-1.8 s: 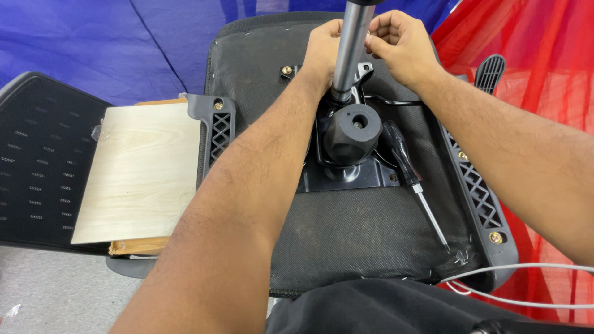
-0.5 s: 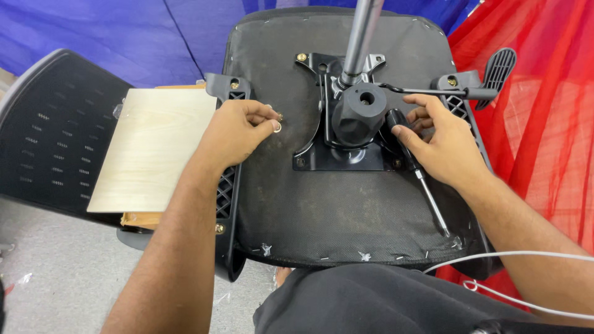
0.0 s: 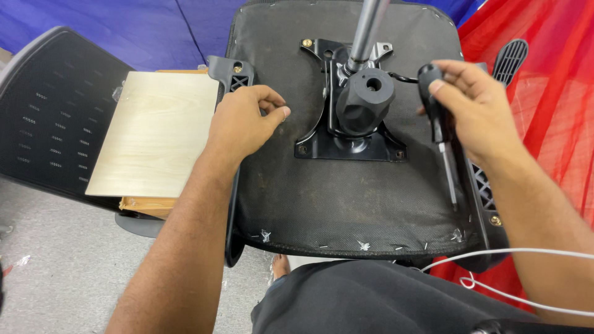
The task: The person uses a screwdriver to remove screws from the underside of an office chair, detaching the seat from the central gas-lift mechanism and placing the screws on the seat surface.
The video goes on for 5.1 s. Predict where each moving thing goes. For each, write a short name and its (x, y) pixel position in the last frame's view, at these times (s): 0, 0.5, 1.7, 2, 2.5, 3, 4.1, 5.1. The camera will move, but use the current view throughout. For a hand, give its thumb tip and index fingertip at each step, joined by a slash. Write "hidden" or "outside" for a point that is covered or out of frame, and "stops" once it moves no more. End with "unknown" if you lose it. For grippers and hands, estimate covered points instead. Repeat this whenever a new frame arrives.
black-handled screwdriver: (439, 130) outside outside outside outside outside outside outside
left hand: (285, 111)/(281, 105) (318, 40)/(318, 33) (312, 39)/(312, 36) (309, 37)/(309, 35) (311, 41)/(309, 39) stops
right hand: (434, 81)/(428, 64) outside outside outside outside outside outside outside

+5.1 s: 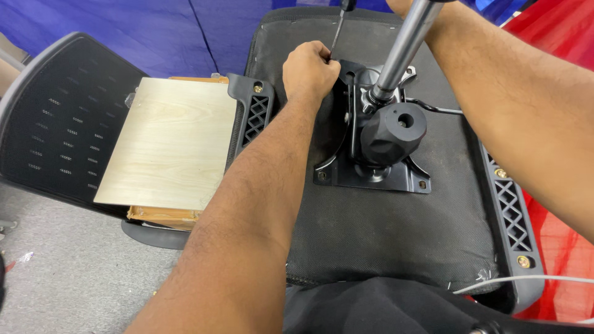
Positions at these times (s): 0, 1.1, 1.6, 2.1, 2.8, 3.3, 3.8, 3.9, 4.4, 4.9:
black-handled screwdriver: (344, 9) hidden (465, 155) (466, 158) stops

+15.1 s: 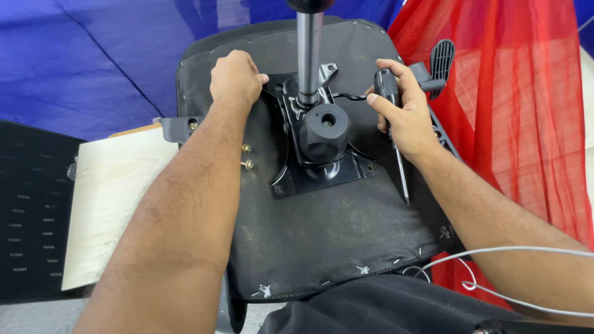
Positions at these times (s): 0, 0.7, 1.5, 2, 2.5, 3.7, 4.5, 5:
brass screw with washer: hidden hidden hidden hidden hidden hidden (249, 69) (247, 89)
left hand: (263, 78)/(251, 76) (260, 77)/(252, 77) (263, 72)/(245, 70) (255, 78)/(243, 66) (243, 68)/(247, 69) (260, 76)/(244, 72) (258, 68)/(253, 70) (246, 93)/(242, 89)

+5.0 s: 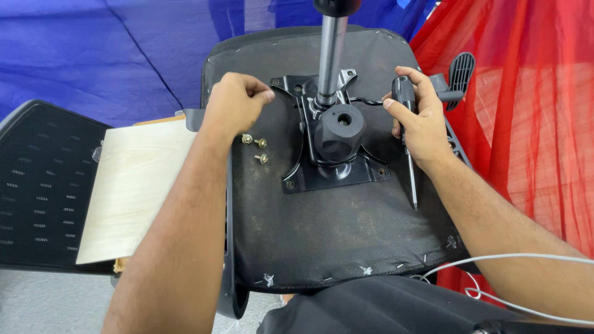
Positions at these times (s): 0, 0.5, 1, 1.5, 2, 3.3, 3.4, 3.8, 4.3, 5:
brass screw with washer: (271, 91) (267, 113) (262, 138) stops
left hand: (271, 94)/(267, 91) (259, 141)/(265, 136) (235, 127)/(226, 112) (230, 169)/(207, 145) (231, 170)/(201, 146) (235, 172)/(203, 147) stops

